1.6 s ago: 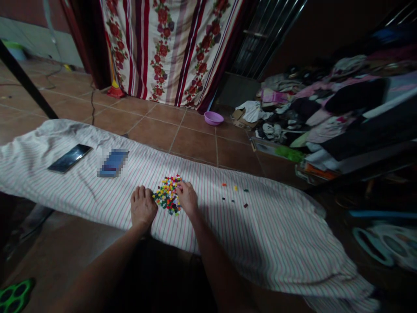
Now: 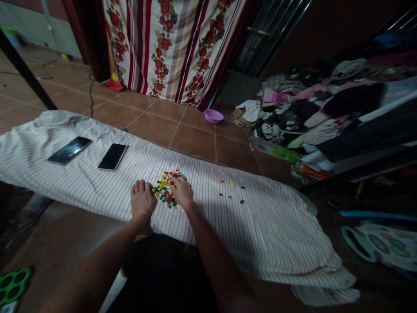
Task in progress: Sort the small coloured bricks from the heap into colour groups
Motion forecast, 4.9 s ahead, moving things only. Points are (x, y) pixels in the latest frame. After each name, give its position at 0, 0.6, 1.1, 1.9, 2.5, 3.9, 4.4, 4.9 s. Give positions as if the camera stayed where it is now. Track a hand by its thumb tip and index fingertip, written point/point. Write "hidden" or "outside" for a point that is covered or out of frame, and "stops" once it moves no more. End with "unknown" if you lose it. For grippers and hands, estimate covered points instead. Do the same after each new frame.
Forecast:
small white brick: hidden hidden hidden hidden hidden (179, 183) (184, 183) (190, 184)
right hand: (173, 186)/(170, 183) (172, 186)/(170, 183) (174, 184)/(171, 181) (175, 188)/(170, 186) (169, 189)/(165, 183) (182, 186)/(179, 182) unknown

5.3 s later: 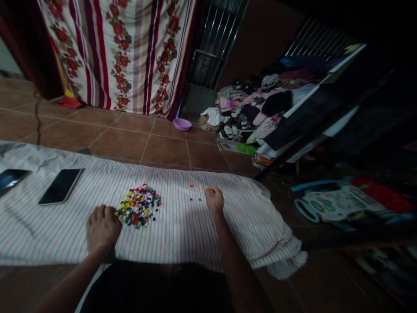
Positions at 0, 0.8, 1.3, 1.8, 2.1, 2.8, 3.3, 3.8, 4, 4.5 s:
small white brick: (210, 192) (224, 192) (224, 192) (220, 188) stops
right hand: (207, 190)/(207, 190) (222, 191)/(221, 191) (221, 191)/(221, 191) (225, 194)/(223, 192) (197, 204)/(194, 199) (157, 213)/(154, 208) (154, 213)/(150, 205) (152, 212)/(150, 209) (155, 209)/(153, 207) (185, 205)/(183, 203)

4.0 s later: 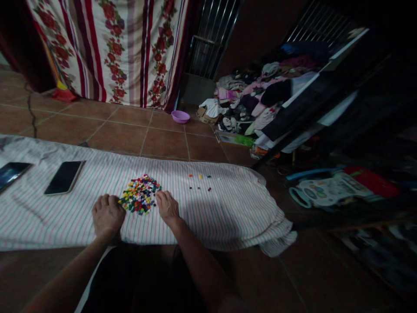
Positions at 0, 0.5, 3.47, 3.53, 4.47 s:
right hand: (158, 197)/(155, 196) (186, 193)/(183, 191) unknown

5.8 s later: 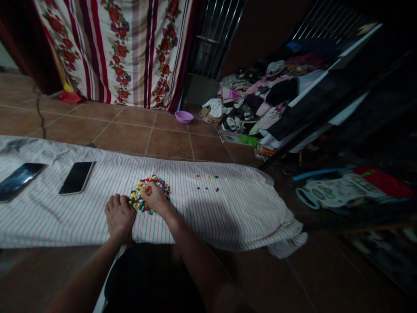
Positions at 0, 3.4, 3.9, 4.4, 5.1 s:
small lime-green brick: (143, 190) (199, 203) stops

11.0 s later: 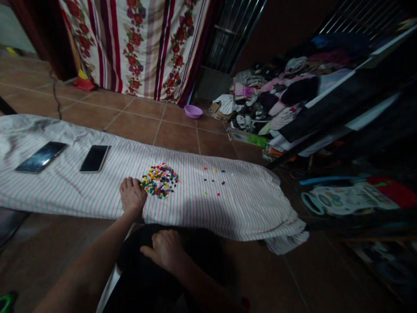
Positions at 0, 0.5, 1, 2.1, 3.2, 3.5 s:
right hand: (141, 248)/(154, 246) (169, 231)/(171, 231) (157, 220)/(151, 217) (169, 188)/(164, 188) (167, 172)/(166, 171) (166, 173)/(165, 172)

